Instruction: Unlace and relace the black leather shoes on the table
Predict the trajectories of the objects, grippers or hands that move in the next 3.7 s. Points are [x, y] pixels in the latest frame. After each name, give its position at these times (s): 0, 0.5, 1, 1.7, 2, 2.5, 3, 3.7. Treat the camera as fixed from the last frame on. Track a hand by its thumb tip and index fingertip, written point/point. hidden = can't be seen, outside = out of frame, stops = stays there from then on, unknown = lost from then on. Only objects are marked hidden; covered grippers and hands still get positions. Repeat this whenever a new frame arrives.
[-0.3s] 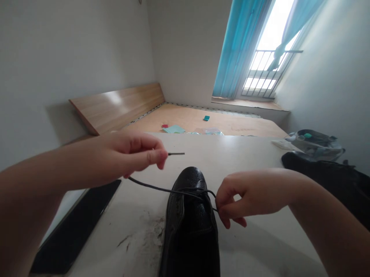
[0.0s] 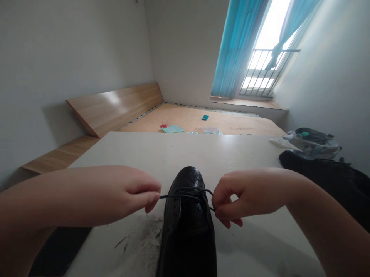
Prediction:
black shoelace: [190, 195] [192, 195] [193, 194] [194, 193] [195, 193] [197, 196] stops
left hand: [159, 195]/[146, 212] [168, 203]/[157, 222] [172, 201]/[168, 219] [181, 200]/[170, 221] [190, 208]/[165, 229] [166, 222]/[175, 210] [180, 213]/[177, 221] [185, 211]/[183, 226]
right hand: [222, 218]/[233, 231] [227, 217]/[233, 227] [225, 217]/[233, 229] [220, 217]/[234, 227] [222, 218]/[234, 229] [220, 220]/[235, 232] [215, 224]/[224, 240] [217, 215]/[216, 224]

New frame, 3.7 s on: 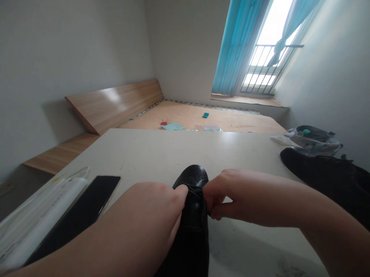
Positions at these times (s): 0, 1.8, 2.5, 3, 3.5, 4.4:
black leather shoe: [191, 225] hidden hidden [195, 223] [189, 246] [195, 239]
black shoelace: [197, 193] hidden hidden [193, 195] [188, 197] [218, 158]

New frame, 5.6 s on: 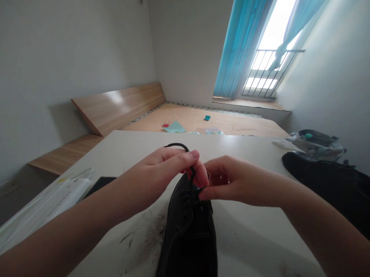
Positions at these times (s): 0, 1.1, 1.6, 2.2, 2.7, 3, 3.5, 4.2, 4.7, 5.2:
black shoelace: [193, 177] [199, 206] [200, 203] [206, 204] [207, 191] [206, 188] [203, 186] [204, 190] stops
right hand: [197, 200]/[210, 198] [238, 190]/[246, 211] [210, 210]/[223, 212] [221, 215]/[230, 214] [208, 185]/[209, 197] [206, 192]/[205, 193] [201, 194]/[202, 191] [205, 198]/[203, 202] [205, 200]/[203, 204] [205, 200]/[204, 199]

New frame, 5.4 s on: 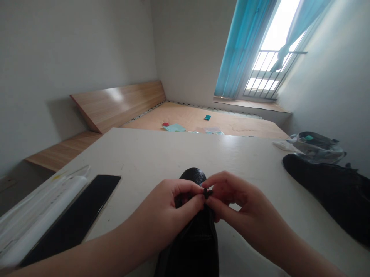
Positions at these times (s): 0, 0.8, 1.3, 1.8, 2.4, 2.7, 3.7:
black shoelace: [206, 193] [201, 194] [202, 199] [211, 202] [209, 206] [210, 207] [203, 200]
left hand: [207, 199]/[209, 206] [210, 194]/[205, 213] [205, 203]/[207, 202] [203, 201]/[205, 207] [198, 209]/[208, 209] [194, 205]/[206, 209] [197, 213]/[175, 222]
right hand: [206, 199]/[204, 195] [208, 201]/[206, 209] [207, 204]/[206, 207] [202, 204]/[198, 206] [202, 200]/[199, 200] [204, 196]/[206, 204] [206, 204]/[225, 213]

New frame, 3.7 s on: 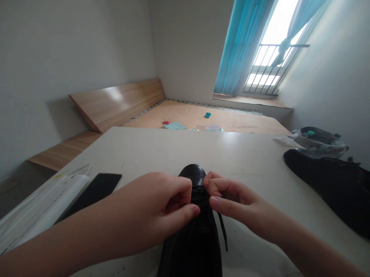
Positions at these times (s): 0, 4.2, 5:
black leather shoe: [194, 229] [201, 210] [202, 198]
black shoelace: [203, 195] [206, 179] [217, 182]
left hand: [197, 209]/[176, 218] [193, 214]/[197, 190] [187, 211]/[198, 206]
right hand: [206, 199]/[225, 208] [218, 203]/[215, 194] [232, 157]/[230, 173]

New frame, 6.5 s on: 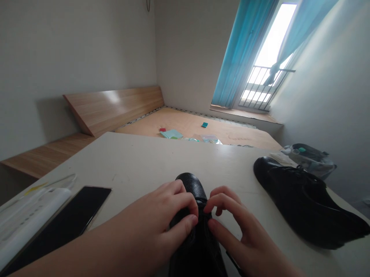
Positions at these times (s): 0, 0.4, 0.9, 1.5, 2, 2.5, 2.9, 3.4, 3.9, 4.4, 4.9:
black leather shoe: [197, 231] [197, 234] [203, 238] [201, 243] [198, 238] [198, 238] [198, 238] [198, 238] [198, 238] [198, 238] [200, 242]
black shoelace: [202, 208] [204, 206] [208, 209] [200, 219] [187, 208] [198, 207] [202, 204] [208, 205] [200, 203] [208, 210] [222, 203]
left hand: [196, 216]/[197, 226] [188, 182]/[179, 221] [205, 225]/[191, 255] [194, 230]/[187, 223] unknown
right hand: [209, 218]/[205, 218] [207, 219]/[200, 217] [211, 224]/[212, 223] [207, 235]/[204, 232] [234, 190]/[235, 215] [213, 210]/[216, 219] [211, 201]/[215, 206] [239, 189]/[238, 197] [216, 220]/[223, 225] [226, 186]/[228, 196] [235, 201]/[245, 217]

